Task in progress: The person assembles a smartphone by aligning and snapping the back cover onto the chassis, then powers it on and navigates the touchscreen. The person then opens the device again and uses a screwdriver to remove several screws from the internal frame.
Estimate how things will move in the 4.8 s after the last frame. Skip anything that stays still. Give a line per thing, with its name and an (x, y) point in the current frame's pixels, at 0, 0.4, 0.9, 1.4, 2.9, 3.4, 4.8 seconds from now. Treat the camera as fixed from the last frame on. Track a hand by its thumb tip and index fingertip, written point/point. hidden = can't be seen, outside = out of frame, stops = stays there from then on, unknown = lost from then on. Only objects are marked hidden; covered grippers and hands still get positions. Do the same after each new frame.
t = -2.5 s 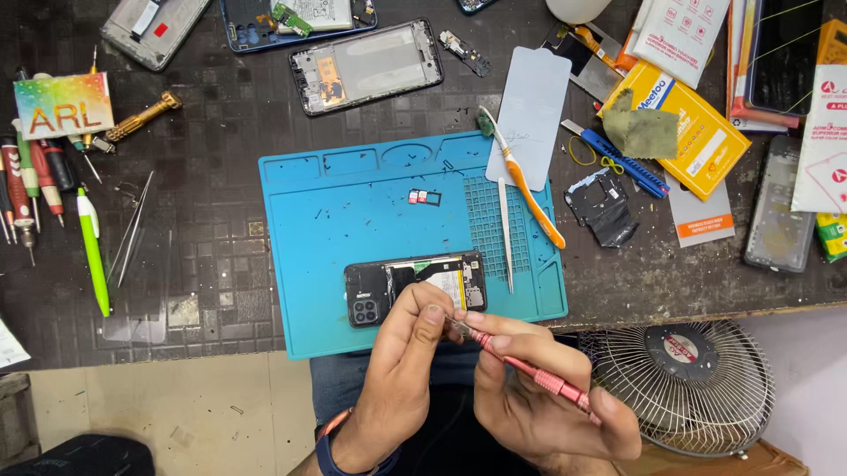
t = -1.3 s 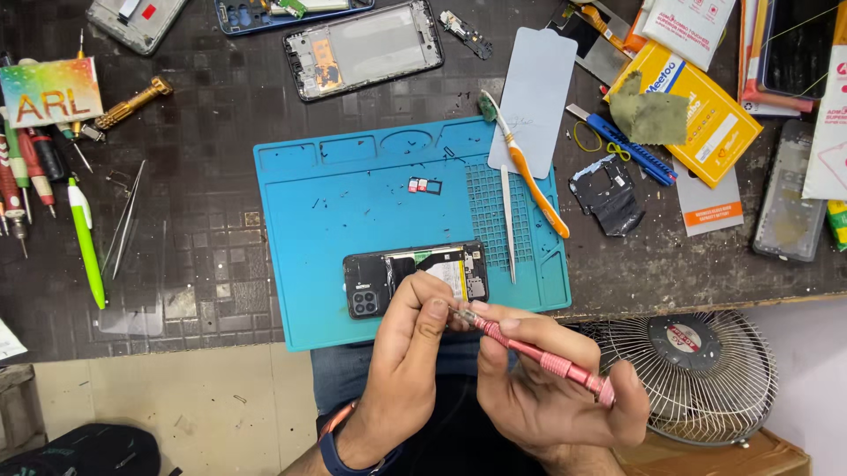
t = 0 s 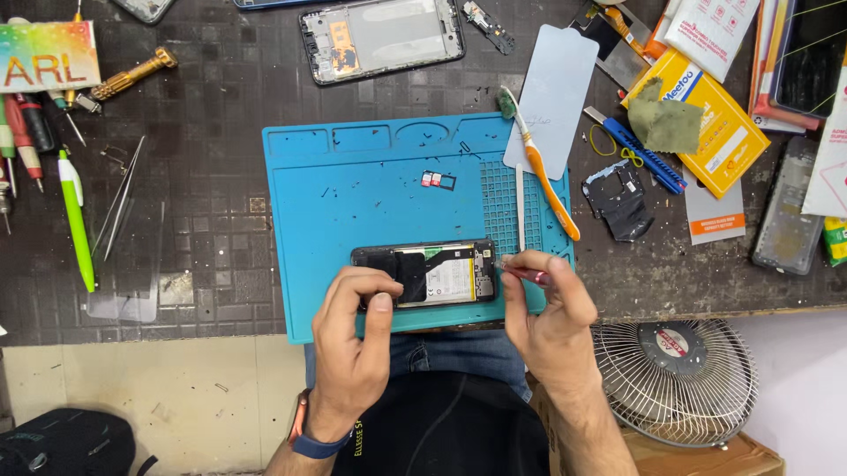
pink precision screwdriver: (527, 275) (514, 269) (516, 267) (522, 260) (520, 266) (607, 283) (544, 353)
left hand: (383, 291)/(392, 289) (379, 291)/(380, 286) (369, 289)/(372, 287) (328, 264)/(321, 264) (294, 174)/(283, 189) (359, 251)/(389, 275) (439, 299)/(449, 322)
right hand: (505, 276)/(549, 258) (515, 284)/(533, 269) (519, 276)/(557, 261) (516, 270)/(556, 252) (507, 281)/(524, 250) (561, 279)/(681, 254) (489, 334)/(613, 338)

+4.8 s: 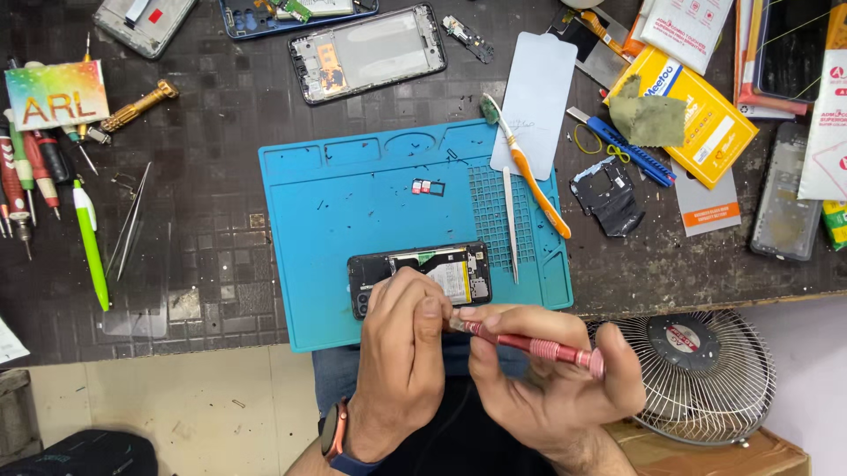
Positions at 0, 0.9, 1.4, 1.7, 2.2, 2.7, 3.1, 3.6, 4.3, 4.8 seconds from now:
pink precision screwdriver: (529, 345) (544, 312) (516, 310) (503, 304) (514, 306) (513, 307) (511, 303) (506, 307) (511, 310) (518, 304)
left hand: (429, 297)/(442, 319) (380, 275)/(409, 281) (378, 275)/(403, 281) (374, 278)/(400, 283) (390, 275)/(395, 279) (391, 272)/(391, 270) (388, 272)/(387, 268) (398, 273)/(391, 267) (400, 274)/(390, 267) (340, 217)/(329, 200)
right hand: (480, 330)/(590, 326) (512, 310)/(586, 288) (504, 323)/(525, 302) (507, 324)/(505, 295) (517, 330)/(547, 315) (527, 329)/(558, 315) (519, 317)/(547, 301) (505, 324)/(549, 316) (507, 325)/(549, 318) (513, 317)/(522, 293)

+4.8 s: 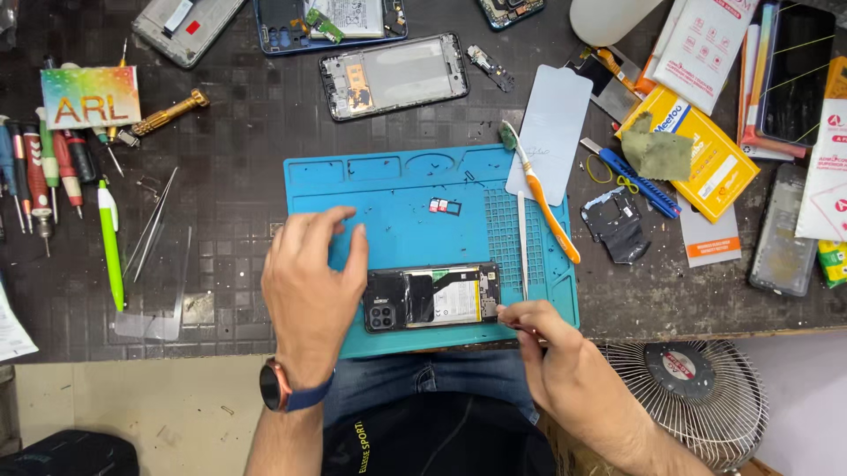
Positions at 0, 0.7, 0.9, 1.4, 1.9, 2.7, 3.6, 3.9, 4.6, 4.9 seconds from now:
pink precision screwdriver: (524, 325) (542, 318) (582, 309) (555, 350) (552, 351) (547, 371) (539, 394) (584, 347) (540, 281) (521, 282)
left hand: (357, 232)/(348, 214) (320, 213)/(316, 220) (358, 260)/(366, 267) (446, 319)/(463, 341) (452, 319)/(456, 340) (450, 317)/(454, 337) (448, 313)/(458, 335) (427, 313)/(458, 286) (358, 261)/(370, 260) (349, 262)/(365, 259)
right hand: (519, 337)/(529, 314) (519, 325)/(566, 285) (547, 311)/(624, 269) (508, 349)/(633, 328) (506, 343)/(610, 336) (492, 355)/(587, 370) (488, 377)/(589, 403) (530, 331)/(675, 346) (503, 278)/(574, 262) (493, 283)/(547, 270)

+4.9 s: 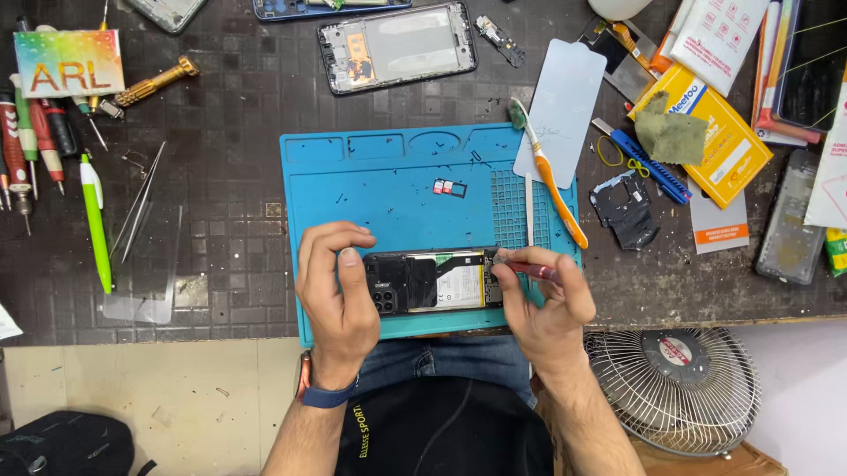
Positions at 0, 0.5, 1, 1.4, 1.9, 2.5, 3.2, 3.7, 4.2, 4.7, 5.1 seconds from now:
pink precision screwdriver: (529, 270) (525, 259) (511, 256) (505, 259) (510, 260) (508, 262) (523, 271) (537, 268) (559, 298) (558, 316) (555, 321)
left hand: (349, 247)/(366, 243) (343, 246)/(364, 241) (340, 245)/(359, 241) (344, 245)/(359, 244) (351, 241)/(358, 241) (378, 191)/(361, 163) (367, 184)/(361, 184) (310, 175)/(309, 194) (420, 272)/(436, 299) (456, 289)/(461, 315) (458, 288)/(461, 314)
right hand: (498, 269)/(559, 258) (520, 272)/(543, 250) (520, 265)/(569, 251) (516, 259)/(564, 246) (515, 274)/(538, 250) (518, 281)/(520, 261) (511, 280)/(528, 253) (508, 273)/(549, 247) (512, 301)/(629, 266) (511, 312)/(624, 291) (506, 314)/(617, 305)

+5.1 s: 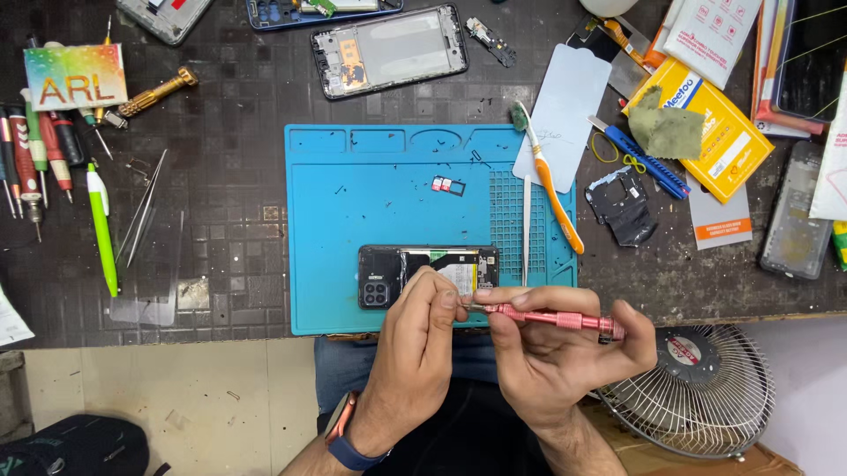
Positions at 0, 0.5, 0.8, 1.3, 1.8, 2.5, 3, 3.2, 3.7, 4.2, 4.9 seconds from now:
pink precision screwdriver: (545, 317) (539, 332) (546, 323) (546, 324) (552, 255) (514, 253) (498, 246) (491, 248) (496, 244) (491, 255) (512, 254)
left hand: (449, 285)/(454, 312) (452, 289)/(450, 308) (452, 288)/(454, 312) (453, 287)/(459, 309) (368, 245)/(382, 243) (428, 284)/(404, 238) (456, 317)/(436, 245) (456, 317)/(436, 245) (455, 318)/(435, 247) stops
right hand: (497, 311)/(605, 300) (485, 317)/(586, 317) (496, 315)/(606, 308) (495, 317)/(613, 310) (517, 253)/(610, 236) (489, 256)/(540, 233) (497, 260)/(507, 231) (504, 255)/(549, 243) (496, 253)/(537, 233) (493, 259)/(539, 241) (481, 265)/(498, 248)

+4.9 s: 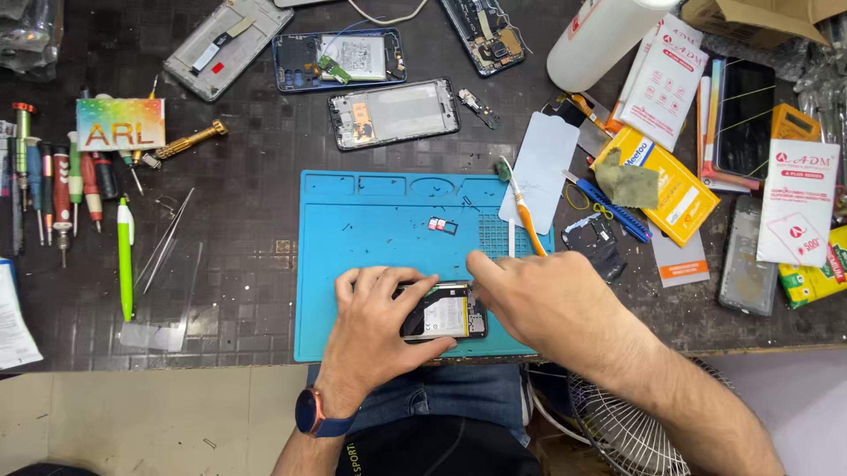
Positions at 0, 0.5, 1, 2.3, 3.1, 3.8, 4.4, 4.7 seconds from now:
pink precision screwdriver: (506, 284) (519, 284) (563, 297) (580, 300) (545, 342) (539, 337) (566, 321) (548, 303)
left hand: (451, 348)/(434, 280) (428, 305)/(408, 266) (390, 245)/(381, 239) (408, 272)/(421, 276) (440, 303)/(452, 335) (446, 306)/(454, 331) (423, 307)/(461, 307) (354, 275)/(387, 283)
right hand: (481, 292)/(494, 276) (492, 293)/(532, 263) (531, 289)/(591, 289) (549, 290)/(635, 282) (496, 330)/(603, 329) (492, 327)/(593, 320) (522, 318)/(647, 310) (517, 303)/(596, 282)

